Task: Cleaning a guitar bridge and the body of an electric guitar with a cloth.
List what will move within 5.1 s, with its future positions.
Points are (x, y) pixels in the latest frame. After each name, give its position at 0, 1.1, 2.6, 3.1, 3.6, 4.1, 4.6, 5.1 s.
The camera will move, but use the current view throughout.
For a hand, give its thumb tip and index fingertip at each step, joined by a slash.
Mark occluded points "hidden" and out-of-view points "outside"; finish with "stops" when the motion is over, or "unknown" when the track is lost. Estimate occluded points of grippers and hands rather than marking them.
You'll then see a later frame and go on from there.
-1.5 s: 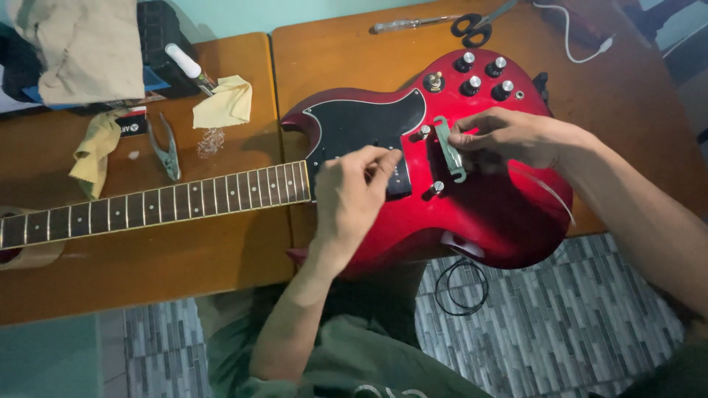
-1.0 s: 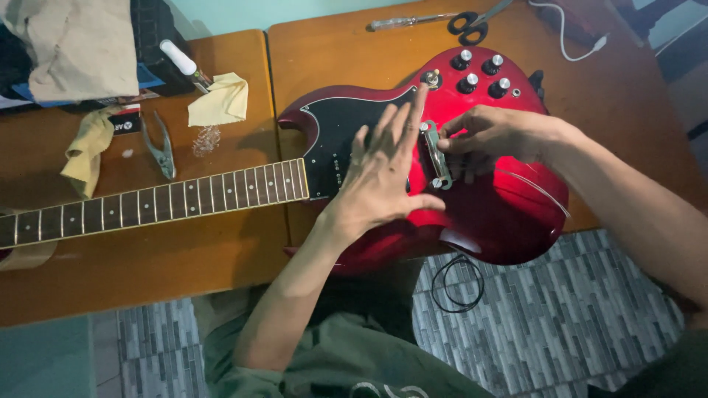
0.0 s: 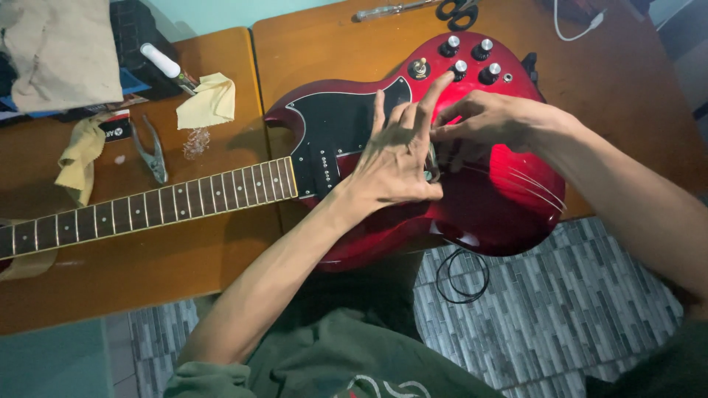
metal guitar bridge: (431, 158) (301, 269) (265, 351) (261, 323) (269, 305) (279, 312) (293, 308) (319, 305)
pale yellow square cloth: (208, 103) (208, 103) (316, 184) (313, 113) (358, 63) (287, 123) (463, 100) (502, 123)
left hand: (437, 188)/(442, 78) (320, 305)/(320, 218) outside/(298, 318) (269, 378)/(286, 293) (274, 365)/(293, 274) (280, 363)/(307, 278) (299, 358)/(319, 278) (322, 355)/(346, 275)
right hand: (432, 139)/(427, 147) (249, 62)/(249, 76) (286, 250)/(288, 185) (310, 180)/(313, 133) (324, 107)/(352, 67) (303, 141)/(279, 118) (495, 136)/(482, 114) (495, 154)/(510, 122)

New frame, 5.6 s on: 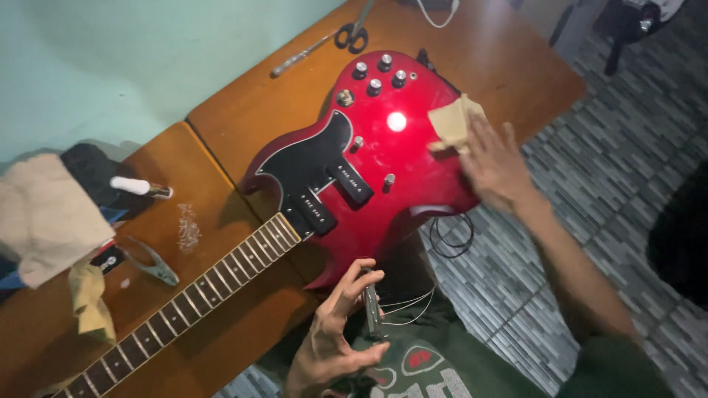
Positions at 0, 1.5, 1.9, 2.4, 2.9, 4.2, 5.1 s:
metal guitar bridge: (373, 307) (359, 295) (356, 293) (366, 311) (369, 310) (369, 308) (352, 335)
pale yellow square cloth: (457, 123) (414, 128) (407, 105) (404, 130) (412, 130) (427, 136) (468, 145)
left hand: (390, 341)/(382, 277) (375, 331)/(369, 266) (375, 332)/(351, 290) (382, 345)/(374, 277) (385, 344)/(378, 275) (387, 342)/(380, 277) (371, 375)/(358, 303)
right hand: (455, 164)/(452, 130) (407, 171)/(390, 132) (399, 142)/(379, 118) (416, 131)/(385, 151) (416, 122)/(389, 131) (427, 132)/(415, 115) (465, 183)/(451, 158)

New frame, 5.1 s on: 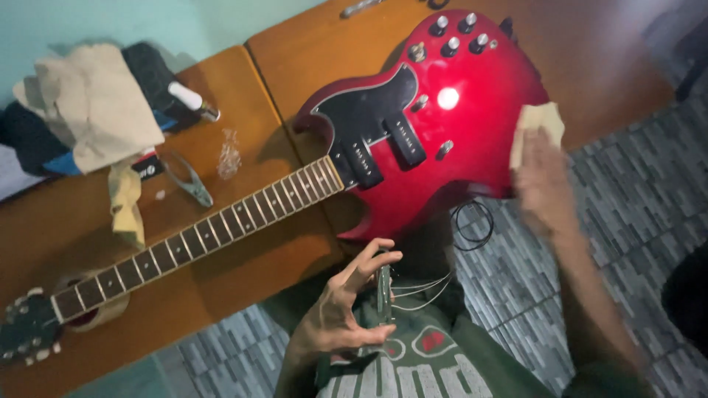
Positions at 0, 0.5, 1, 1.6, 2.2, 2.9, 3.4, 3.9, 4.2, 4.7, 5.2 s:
metal guitar bridge: (384, 290) (372, 315) (377, 302) (382, 274) (364, 285) (356, 291) (366, 297) (376, 285) (387, 279) (383, 259) (387, 261)
pale yellow square cloth: (537, 130) (555, 132) (536, 104) (444, 106) (430, 191) (402, 194) (378, 180) (498, 165) (453, 132) (443, 126) (435, 119)
left hand: (394, 332)/(398, 260) (387, 360)/(387, 290) (392, 343)/(391, 277) (393, 315)/(400, 247) (374, 325)/(379, 257) (365, 333)/(372, 263) (376, 339)/(381, 273) (388, 325)/(387, 276) (393, 318)/(401, 257) (395, 293)/(387, 247) (398, 301)/(389, 261)
right hand: (522, 169)/(513, 141) (538, 165)/(542, 140) (520, 144)/(514, 109) (456, 95)/(432, 91) (432, 236)/(418, 197) (384, 238)/(390, 183) (367, 221)/(363, 170) (503, 186)/(499, 152) (441, 129)/(433, 121) (431, 142)/(465, 69) (422, 131)/(444, 69)

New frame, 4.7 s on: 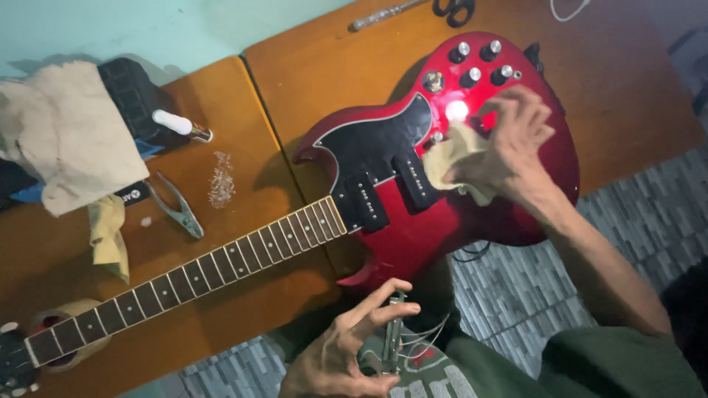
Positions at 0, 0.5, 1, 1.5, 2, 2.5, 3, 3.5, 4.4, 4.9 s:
metal guitar bridge: (393, 336) (398, 343) (394, 346) (393, 346) (391, 360) (374, 379) (383, 376) (388, 371) (405, 355) (376, 374)
pale yellow square cloth: (457, 161) (450, 154) (447, 153) (447, 144) (483, 140) (469, 246) (444, 247) (505, 201) (520, 122) (346, 118)
left hand: (403, 370)/(400, 331) (407, 388)/(400, 348) (402, 381)/(411, 331) (398, 390)/(414, 323) outside/(415, 333) outside/(327, 397) outside/(404, 359) outside/(409, 356) outside/(413, 318) outside/(394, 339)
right hand: (443, 176)/(487, 103) (435, 168)/(463, 100) (436, 174)/(451, 85) (436, 165)/(463, 76) (485, 156)/(460, 117) (461, 285)/(458, 235) (452, 277)/(417, 251) (495, 223)/(483, 172) (530, 139)/(522, 96) (380, 145)/(354, 122)

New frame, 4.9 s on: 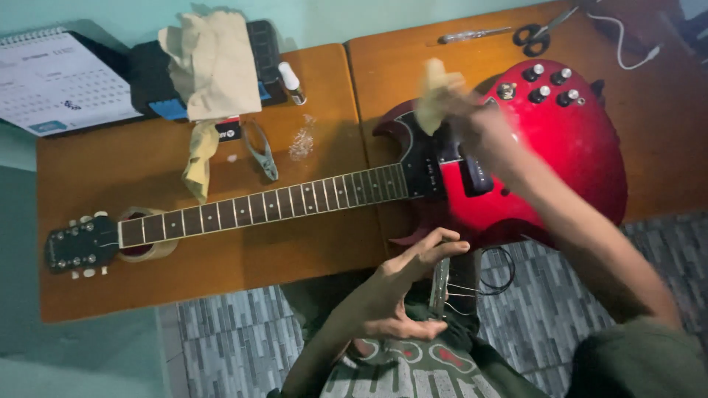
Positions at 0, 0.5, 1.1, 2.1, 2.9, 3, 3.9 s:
metal guitar bridge: (440, 283) (417, 287) (462, 258) (529, 160) (519, 164) (517, 164) (512, 166)
pale yellow square cloth: (437, 95) (414, 115) (306, 154) stops
left hand: (447, 328)/(467, 249) (427, 328)/(449, 248) (468, 307)/(470, 220) (501, 165)/(472, 98) (533, 198)/(523, 110) (529, 196)/(522, 113) (522, 196)/(513, 131)
right hand: (459, 124)/(441, 101) (395, 151)/(394, 106) (487, 194)/(441, 213) (529, 160)/(531, 159) (514, 161)/(518, 158) (514, 163)/(519, 160) (536, 190)/(551, 179)

